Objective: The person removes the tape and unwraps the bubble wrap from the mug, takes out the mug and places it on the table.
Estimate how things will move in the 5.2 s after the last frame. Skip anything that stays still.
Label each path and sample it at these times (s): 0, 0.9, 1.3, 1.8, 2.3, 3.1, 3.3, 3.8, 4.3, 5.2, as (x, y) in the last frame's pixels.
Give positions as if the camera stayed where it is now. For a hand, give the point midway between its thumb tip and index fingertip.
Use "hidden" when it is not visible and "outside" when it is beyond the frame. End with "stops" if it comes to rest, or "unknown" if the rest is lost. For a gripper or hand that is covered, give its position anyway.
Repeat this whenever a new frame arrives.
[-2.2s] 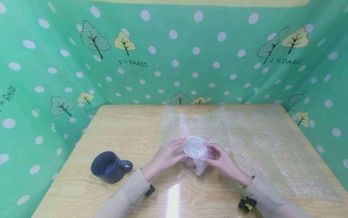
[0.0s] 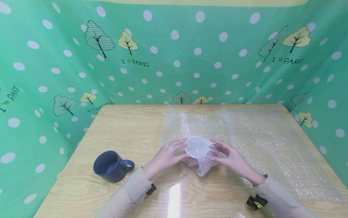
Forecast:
clear bubble wrap sheet: (197, 140) (198, 142) (198, 142) (198, 143) (199, 143) (199, 144) (200, 145) (200, 145) stops
right hand: (209, 150) (212, 154) (213, 156) (215, 159) (216, 162) (220, 168) (220, 170) (223, 173) (226, 175) (230, 180)

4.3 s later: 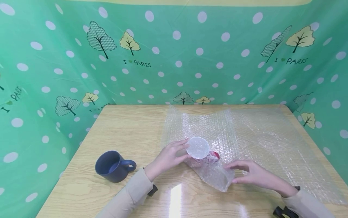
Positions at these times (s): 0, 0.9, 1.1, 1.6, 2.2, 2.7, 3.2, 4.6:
right hand: (228, 176) (232, 181) (232, 182) (232, 184) (232, 184) (235, 177) (234, 170) (215, 144)

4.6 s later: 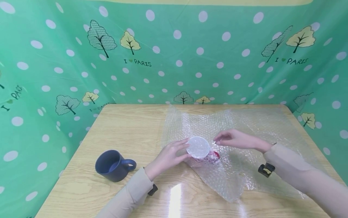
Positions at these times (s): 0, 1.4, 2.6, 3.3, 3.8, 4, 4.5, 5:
clear bubble wrap sheet: (203, 149) (203, 149) (203, 150) (204, 151) (204, 152) (205, 152) (204, 154) (204, 156)
left hand: (189, 152) (189, 152) (189, 153) (185, 144) (185, 144) (184, 145) (182, 150) (180, 155)
right hand: (215, 143) (197, 137) stops

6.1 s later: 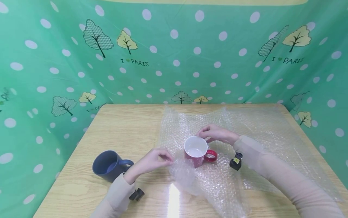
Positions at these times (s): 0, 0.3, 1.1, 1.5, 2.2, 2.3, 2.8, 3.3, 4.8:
left hand: (171, 164) (169, 168) (166, 173) (164, 175) (162, 174) (162, 173) (166, 158) (174, 146) (194, 147)
right hand: (196, 138) (196, 138) (196, 138) (196, 138) (196, 138) (196, 138) (199, 138) (207, 140) (211, 153)

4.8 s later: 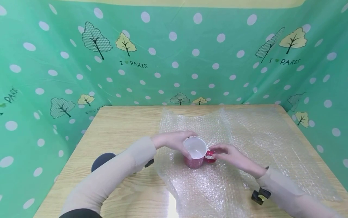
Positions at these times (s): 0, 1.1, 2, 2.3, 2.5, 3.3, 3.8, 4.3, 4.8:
red mug with white inside: (195, 153) (196, 152) (195, 150) (191, 147) (187, 144) (166, 136) (153, 135) (143, 135) (136, 138)
left hand: (193, 148) (193, 151) (192, 149) (187, 145) (184, 142) (161, 133) (148, 131) (137, 133) (131, 137)
right hand: (210, 154) (210, 156) (208, 154) (205, 149) (201, 147) (179, 137) (165, 135) (154, 136) (147, 138)

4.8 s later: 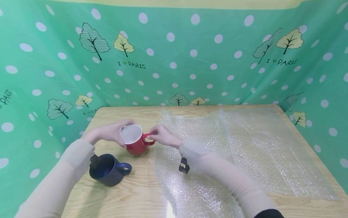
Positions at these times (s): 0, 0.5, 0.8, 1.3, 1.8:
right hand: (145, 138) (142, 142) (142, 143) stops

